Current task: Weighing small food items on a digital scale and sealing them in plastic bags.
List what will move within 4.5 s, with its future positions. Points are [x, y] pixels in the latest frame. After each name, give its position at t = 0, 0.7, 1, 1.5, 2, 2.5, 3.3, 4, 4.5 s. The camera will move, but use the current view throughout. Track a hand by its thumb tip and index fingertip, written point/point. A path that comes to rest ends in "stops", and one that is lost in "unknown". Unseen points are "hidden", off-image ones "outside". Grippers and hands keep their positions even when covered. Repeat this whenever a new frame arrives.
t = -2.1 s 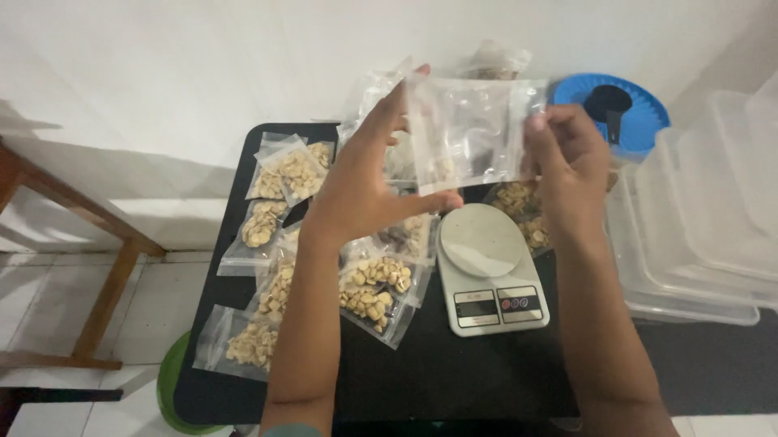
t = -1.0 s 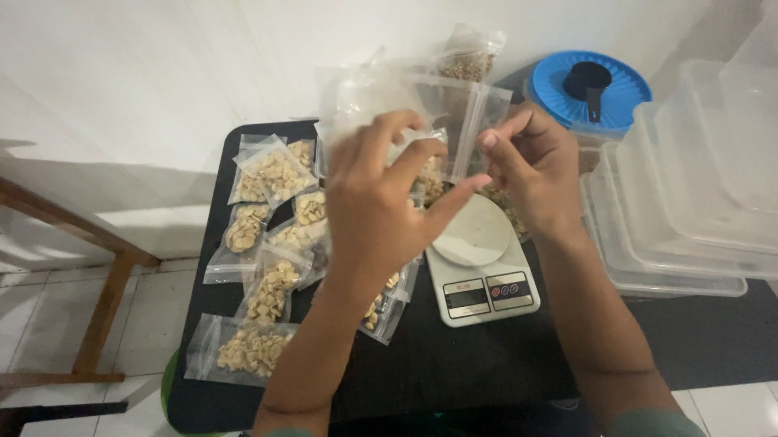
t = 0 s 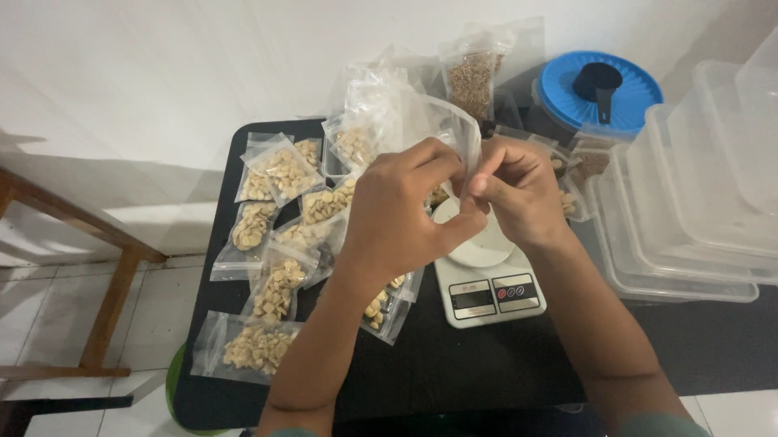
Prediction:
clear zip bag for dark fruits: [438, 131] [444, 126] [459, 114] [456, 117] [448, 123] [445, 121] [426, 164] [423, 144] [418, 144]
left hand: [484, 202]/[463, 192] [465, 175]/[464, 169] [478, 182]/[478, 163] [443, 186]/[448, 176] [439, 164]/[431, 168] [472, 196]/[472, 183] [463, 217]/[446, 119] [457, 173]/[438, 110] [440, 169]/[414, 112]
right hand: [469, 179]/[481, 193] [482, 156]/[481, 176] [488, 154]/[480, 169] [468, 160]/[453, 189] [465, 164]/[475, 188] [472, 160]/[482, 146] [465, 166]/[471, 169] [518, 119]/[494, 131] [470, 126]/[454, 123]

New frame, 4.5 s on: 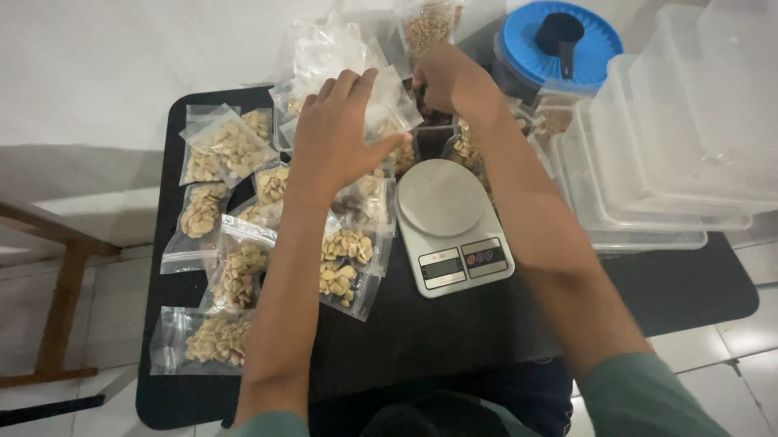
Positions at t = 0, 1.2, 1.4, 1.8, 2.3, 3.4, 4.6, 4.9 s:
clear zip bag for dark fruits: [381, 109] [373, 104] [373, 101] [372, 105] [407, 124] [415, 129] [423, 132] [425, 130]
pair of dark brown dates: hidden hidden hidden [445, 26] [465, 83] [406, 154] stops
left hand: [406, 135]/[374, 73] [402, 133]/[362, 65] [402, 134]/[360, 65] [404, 137]/[365, 67] [445, 166]/[406, 76] [455, 175]/[413, 81] [465, 183]/[427, 84] [465, 174]/[424, 78]
right hand: [435, 87]/[418, 85] [433, 103]/[411, 79] [427, 101]/[422, 86] [424, 31]/[425, 27] [437, 83]/[436, 76] [466, 68]/[466, 83] [455, 76]/[479, 60] [481, 63]/[479, 90]

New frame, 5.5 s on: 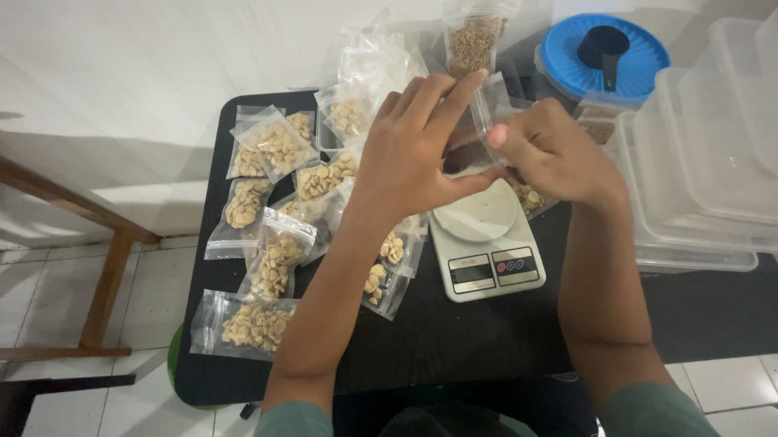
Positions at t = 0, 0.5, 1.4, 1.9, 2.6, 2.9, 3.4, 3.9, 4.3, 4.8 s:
clear zip bag for dark fruits: [468, 130] [472, 139] [453, 127] [460, 89] [445, 86] [431, 73] [405, 65] [437, 67] [451, 139] [454, 177]
pair of dark brown dates: [455, 158] [452, 163] [430, 157] [428, 113] [420, 112] [411, 97] [385, 90] [431, 97] [450, 187] [441, 211]
left hand: [505, 169]/[480, 76] [506, 180]/[492, 87] [485, 188]/[467, 68] [437, 110]/[437, 96] [425, 101]/[422, 96] [414, 86]/[412, 84] [400, 83]/[388, 94] [436, 99]/[421, 108] [428, 104]/[436, 105] [456, 130]/[449, 160]
right hand: [488, 131]/[526, 174] [480, 183]/[499, 208] [474, 159]/[441, 159] [494, 145]/[471, 67] [474, 111]/[463, 99] [492, 63]/[489, 85] [475, 64]/[485, 44] [496, 49]/[487, 63] [484, 98]/[491, 123] [473, 137]/[482, 147]

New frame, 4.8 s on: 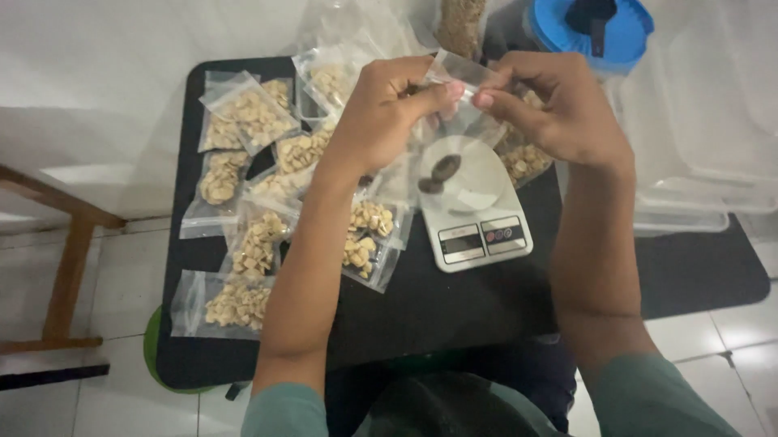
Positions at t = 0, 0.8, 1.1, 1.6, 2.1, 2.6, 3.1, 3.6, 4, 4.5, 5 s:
clear zip bag for dark fruits: [452, 140] [494, 150] [478, 158] [478, 158] [478, 158] [478, 158] [479, 156] [476, 164] [479, 159] [479, 159] [471, 183]
pair of dark brown dates: [440, 175] [472, 160] [469, 166] [469, 166] [469, 166] [469, 166] [466, 164] [461, 162] [463, 159] [463, 159] [452, 197]
left hand: [461, 84]/[451, 118] [461, 169]/[457, 155] [462, 191]/[456, 174] [452, 187]/[448, 178] [453, 188]/[449, 180] [454, 190]/[450, 181] [454, 192]/[451, 182] [453, 192]/[450, 183] [455, 193]/[450, 183] [455, 191]/[451, 182] [466, 207]/[458, 188]
right hand: [474, 95]/[483, 106] [529, 139]/[526, 149] [520, 149]/[553, 119] [527, 156]/[535, 145] [532, 177]/[527, 151] [526, 167]/[533, 151] [527, 167]/[533, 148] [522, 165]/[526, 161] [523, 167]/[531, 158] [518, 171]/[538, 154] [510, 175]/[495, 171]

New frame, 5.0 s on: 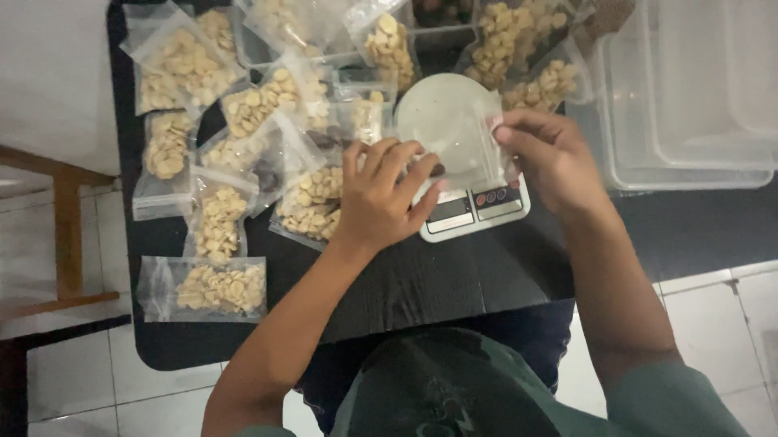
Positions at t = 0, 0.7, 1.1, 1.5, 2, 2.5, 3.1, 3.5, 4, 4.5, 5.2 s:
clear zip bag for dark fruits: [452, 148] [424, 220] [426, 224] [424, 213] [426, 220] [382, 160] [367, 135] [374, 117] [366, 106] [373, 115] [406, 91]
left hand: [444, 182]/[434, 158] [471, 256]/[422, 233] [453, 212]/[428, 232] [442, 201]/[423, 225] [456, 199]/[425, 227] [421, 134]/[383, 177] [398, 134]/[372, 163] [390, 114]/[353, 155] [387, 116]/[346, 158] [373, 133]/[340, 165] [428, 141]/[392, 6]
right hand: [501, 136]/[484, 130] [456, 236]/[469, 222] [448, 231]/[465, 221] [448, 197]/[456, 215] [438, 206]/[461, 225] [408, 137]/[442, 162] [382, 133]/[411, 160] [394, 135]/[399, 116] [395, 128]/[385, 128] [408, 115]/[408, 118] [412, 65]/[435, 106]

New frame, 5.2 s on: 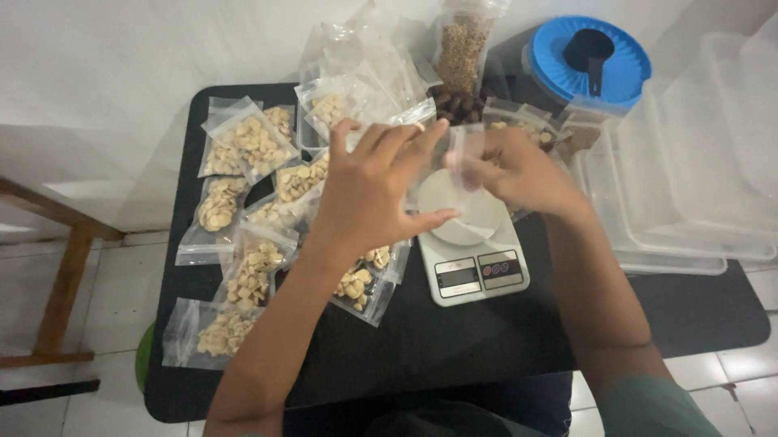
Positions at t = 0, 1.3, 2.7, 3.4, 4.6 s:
clear zip bag for dark fruits: [444, 176] [399, 142] [434, 151] [480, 204] [476, 204]
pair of dark brown dates: hidden hidden [398, 176] [447, 202] [459, 192]
single dark brown date: hidden hidden [403, 179] [464, 203] [473, 209]
left hand: [456, 214]/[441, 122] [423, 175]/[380, 107] [465, 193]/[417, 104] [486, 249]/[484, 151] [452, 225]/[457, 190]
right hand: [449, 160]/[462, 189] [455, 108]/[439, 104] [520, 131]/[506, 127] [532, 196]/[542, 236] [499, 191]/[519, 164]

